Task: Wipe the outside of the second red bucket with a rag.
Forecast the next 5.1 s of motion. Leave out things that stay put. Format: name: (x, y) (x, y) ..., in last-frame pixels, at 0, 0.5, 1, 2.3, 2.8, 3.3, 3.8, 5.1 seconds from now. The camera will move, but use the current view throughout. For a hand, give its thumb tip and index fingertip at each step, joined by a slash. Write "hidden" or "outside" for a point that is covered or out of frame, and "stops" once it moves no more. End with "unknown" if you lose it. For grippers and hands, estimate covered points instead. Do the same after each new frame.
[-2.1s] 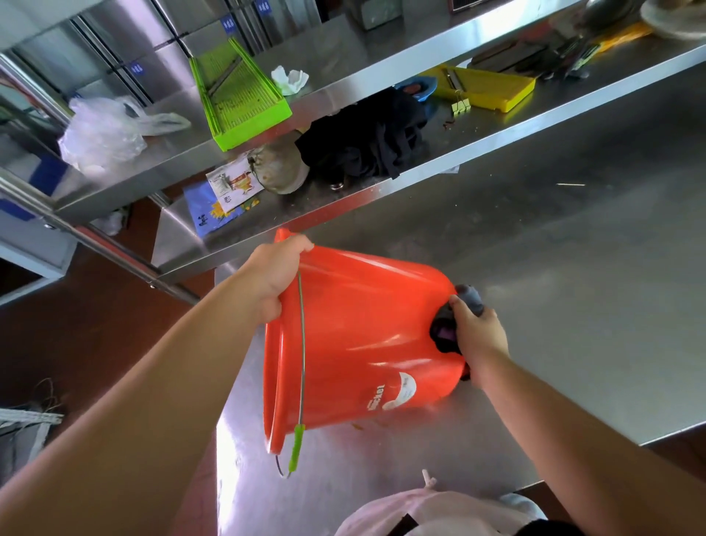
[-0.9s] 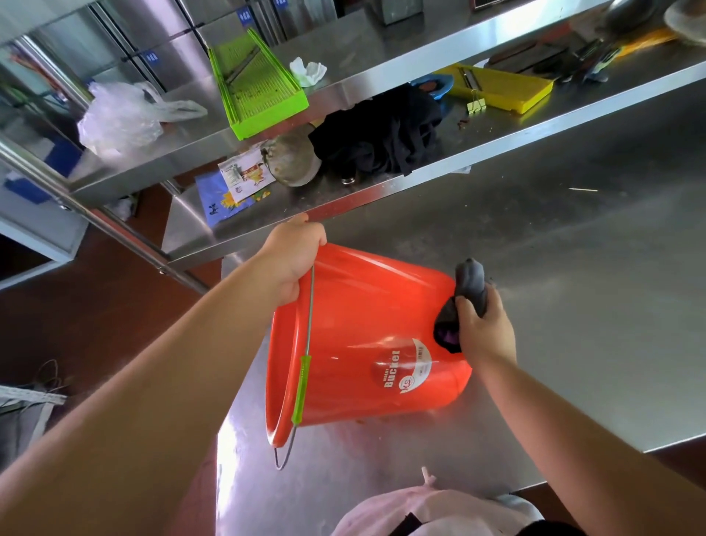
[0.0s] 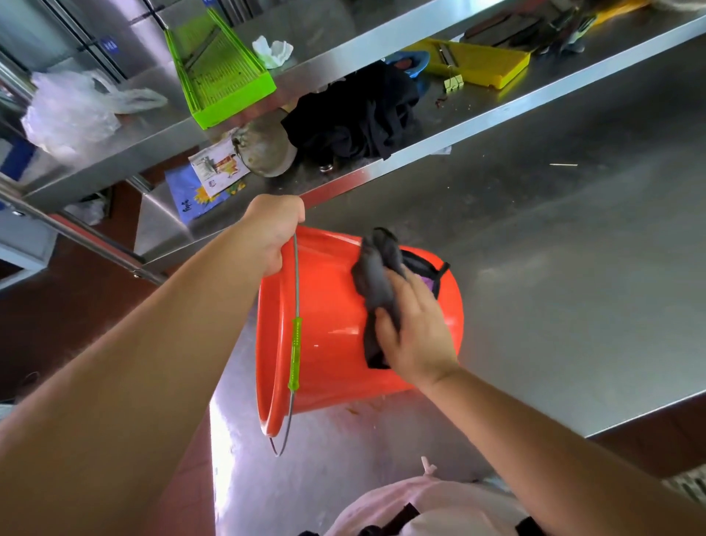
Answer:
dark gray and purple rag: (386, 287) (433, 289) (351, 297) (458, 313) (452, 315) (454, 305) (453, 296) (454, 291)
left hand: (304, 221)/(301, 219) (303, 211)/(299, 209) (302, 216)/(298, 215) (305, 203)/(308, 215) (297, 321)/(289, 315) (294, 223)/(294, 262) (285, 298)/(296, 287) (281, 251)/(297, 282)
right hand: (382, 311)/(385, 272) (418, 300)/(425, 274) (344, 337)/(348, 289) (461, 290)/(464, 305) (457, 292)/(461, 305) (455, 288)/(465, 302) (458, 277)/(466, 286) (451, 290)/(453, 296)

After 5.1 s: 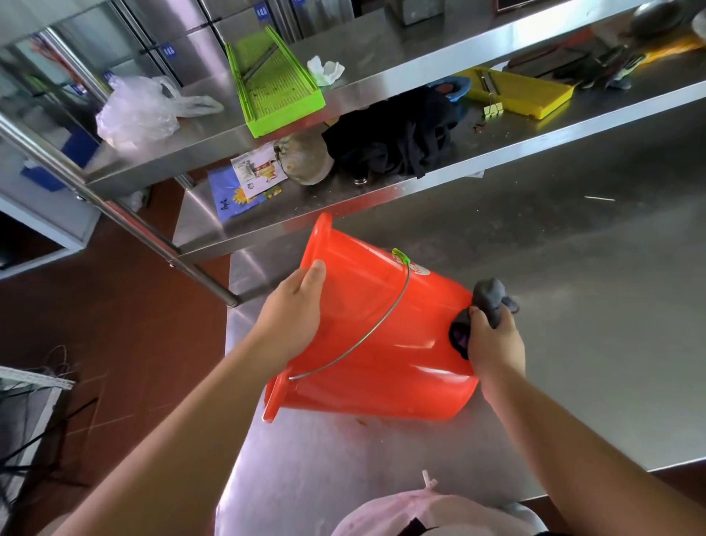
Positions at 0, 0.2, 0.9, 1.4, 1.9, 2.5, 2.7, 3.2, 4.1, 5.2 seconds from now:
red plastic bucket: (366, 334) (369, 327) (369, 345) (380, 323) (393, 321) (379, 323) (381, 318) (392, 320) (403, 320) (397, 312)
dark gray and purple rag: (477, 314) (462, 297) (395, 260) (488, 312) (371, 292) (479, 315) (480, 321) (495, 303) (396, 274) (385, 292)
left hand: (315, 257)/(325, 288) (329, 246)/(340, 276) (388, 246)/(370, 260) (383, 239)/(369, 258) (391, 246)/(371, 257) (381, 229)/(365, 245) (369, 232)/(364, 244) (362, 238)/(365, 250) (365, 231)/(367, 241) (355, 217)/(356, 232)
right hand: (474, 312)/(475, 319) (446, 313)/(454, 292) (385, 288)/(389, 253) (479, 318)/(486, 306) (342, 335)/(358, 284) (472, 310)/(494, 306) (475, 308)/(487, 316) (499, 295)/(505, 302) (384, 300)/(401, 264) (366, 335)/(384, 281)

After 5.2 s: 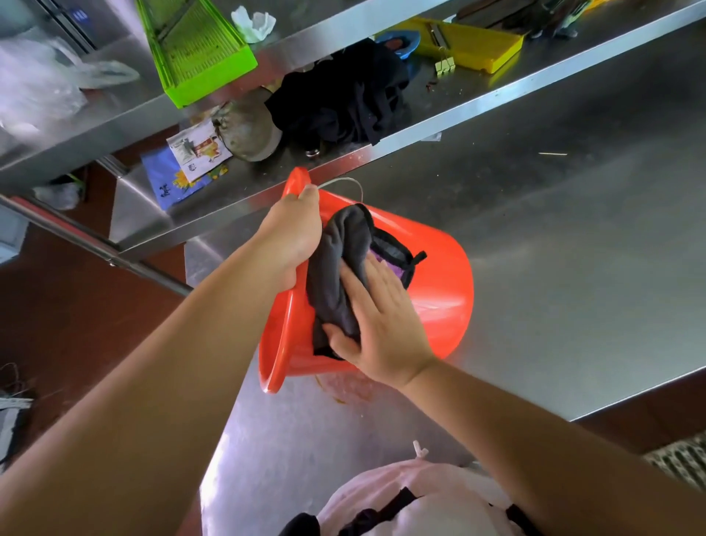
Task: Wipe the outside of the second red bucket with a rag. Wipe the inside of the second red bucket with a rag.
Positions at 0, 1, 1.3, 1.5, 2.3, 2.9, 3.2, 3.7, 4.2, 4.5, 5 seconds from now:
red plastic bucket: (362, 290) (348, 301) (309, 298) (276, 292) (258, 332) (268, 334) (276, 334) (287, 323) (283, 326) (284, 325) (304, 343)
dark gray and purple rag: (346, 270) (485, 336) (499, 328) (491, 317) (362, 214) (178, 269) (204, 243) (321, 223) (367, 283) (373, 291) (331, 226)
left hand: (306, 192)/(310, 209) (296, 246)/(290, 245) (295, 287)/(272, 284) (287, 340)/(292, 316) (245, 407)/(244, 356) (206, 335)/(155, 304) (211, 343)/(157, 304) (215, 346)/(164, 305) (214, 349)/(162, 307) (222, 350)/(165, 311) (224, 343)/(206, 295)
right hand: (331, 317)/(344, 258) (508, 307)/(494, 310) (527, 305)/(513, 304) (519, 300)/(507, 299) (379, 204)/(371, 189) (192, 283)/(170, 253) (223, 258)/(202, 225) (316, 231)/(328, 197) (359, 293)/(399, 277) (365, 294)/(399, 289) (336, 233)/(330, 197)

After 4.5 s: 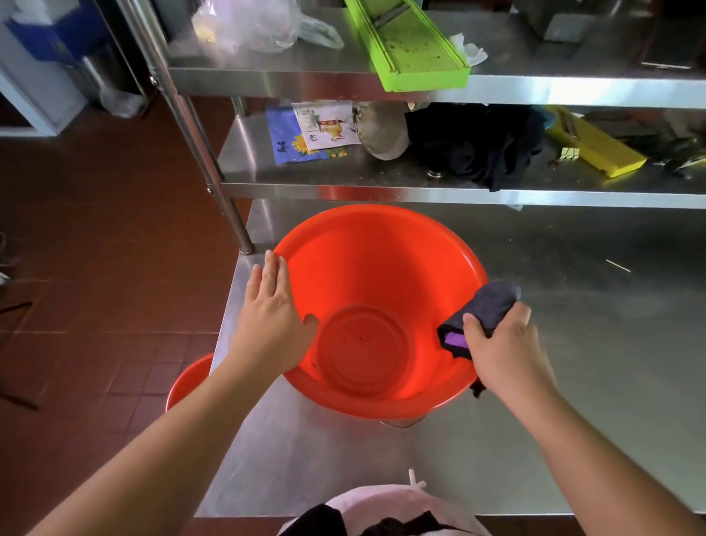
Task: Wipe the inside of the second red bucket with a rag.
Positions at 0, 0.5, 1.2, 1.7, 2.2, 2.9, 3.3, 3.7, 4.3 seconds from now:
red plastic bucket: (377, 314) (406, 339) (404, 336) (397, 334) (397, 334) (394, 321) (411, 342) (408, 343) (403, 341)
dark gray and purple rag: (477, 318) (445, 245) (411, 228) (493, 297) (494, 379) (476, 270) (467, 258) (484, 276) (494, 331)
left hand: (311, 312)/(276, 255) (334, 308)/(328, 257) (349, 291)/(324, 243) (348, 289)/(320, 242) (347, 289)/(321, 244) (319, 286)/(300, 241) (342, 290)/(315, 239) (333, 291)/(314, 245) (334, 289)/(317, 244)
right hand: (469, 318)/(503, 327) (449, 253)/(454, 220) (406, 230)/(416, 207) (484, 306)/(515, 288) (481, 389)/(526, 369) (475, 280)/(488, 241) (469, 273)/(474, 233) (482, 303)/(502, 256) (504, 370)/(500, 332)

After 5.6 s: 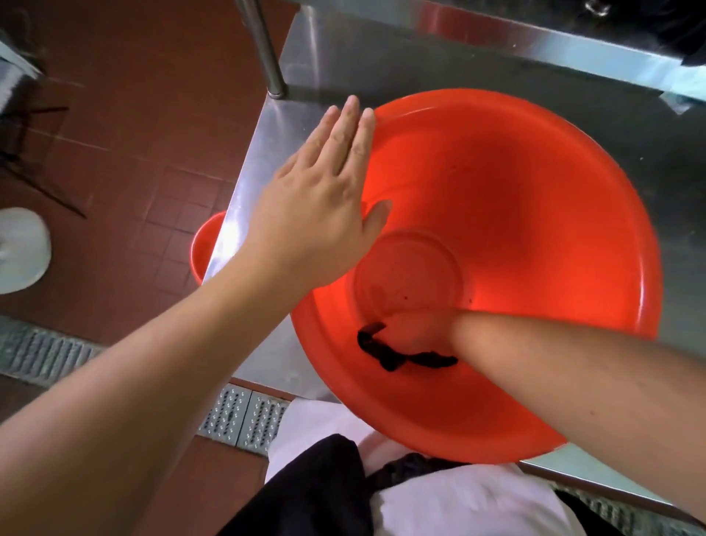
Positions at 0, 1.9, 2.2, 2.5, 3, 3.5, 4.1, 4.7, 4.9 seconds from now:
red plastic bucket: (474, 274) (481, 294) (486, 290) (487, 287) (434, 297) (451, 296) (458, 293) stops
dark gray and purple rag: (393, 351) (579, 370) (492, 348) (472, 356) (386, 368) (395, 367) (391, 386) (405, 368) (406, 367)
left hand: (383, 196)/(356, 106) (389, 233)/(388, 128) (401, 229)/(389, 127) (353, 198)/(396, 118) (375, 130)/(461, 91) (386, 300)/(357, 203) (384, 262)/(361, 181) (388, 264)/(369, 188) (387, 262)/(367, 183)
right hand: (384, 349)/(389, 356) (562, 375)/(543, 379) (502, 361)/(481, 357) (480, 364)/(468, 368) (397, 375)/(396, 378) (404, 364)/(400, 368) (385, 376)/(397, 397) (403, 363)/(401, 364) (409, 364)/(408, 372)

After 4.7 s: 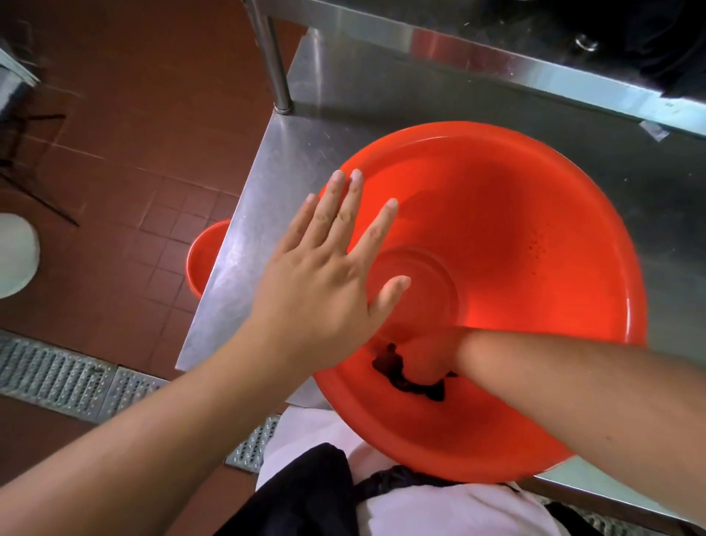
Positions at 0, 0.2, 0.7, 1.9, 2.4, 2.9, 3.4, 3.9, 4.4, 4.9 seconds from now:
red plastic bucket: (472, 298) (469, 297) (466, 297) (465, 296) (478, 294) (464, 314) (453, 320) (463, 323) (458, 320) (467, 322)
dark gray and purple rag: (408, 376) (410, 375) (525, 424) (563, 416) (447, 369) (405, 381) (382, 380) (384, 383) (427, 432) (373, 390)
left hand: (402, 271)/(384, 199) (400, 270)/(382, 194) (397, 270)/(376, 192) (399, 276)/(384, 194) (398, 274)/(385, 195) (389, 239)/(437, 166) (405, 221)/(460, 157) (380, 293)/(340, 205) (375, 291)/(338, 206) (384, 278)/(366, 190)
right hand: (407, 371)/(404, 372) (413, 372)/(411, 380) (522, 430)/(502, 429) (584, 422)/(547, 429) (431, 380)/(465, 378) (415, 389)/(401, 378) (386, 380)/(382, 377) (384, 384)/(386, 396) (423, 440)/(406, 429) (366, 400)/(360, 383)

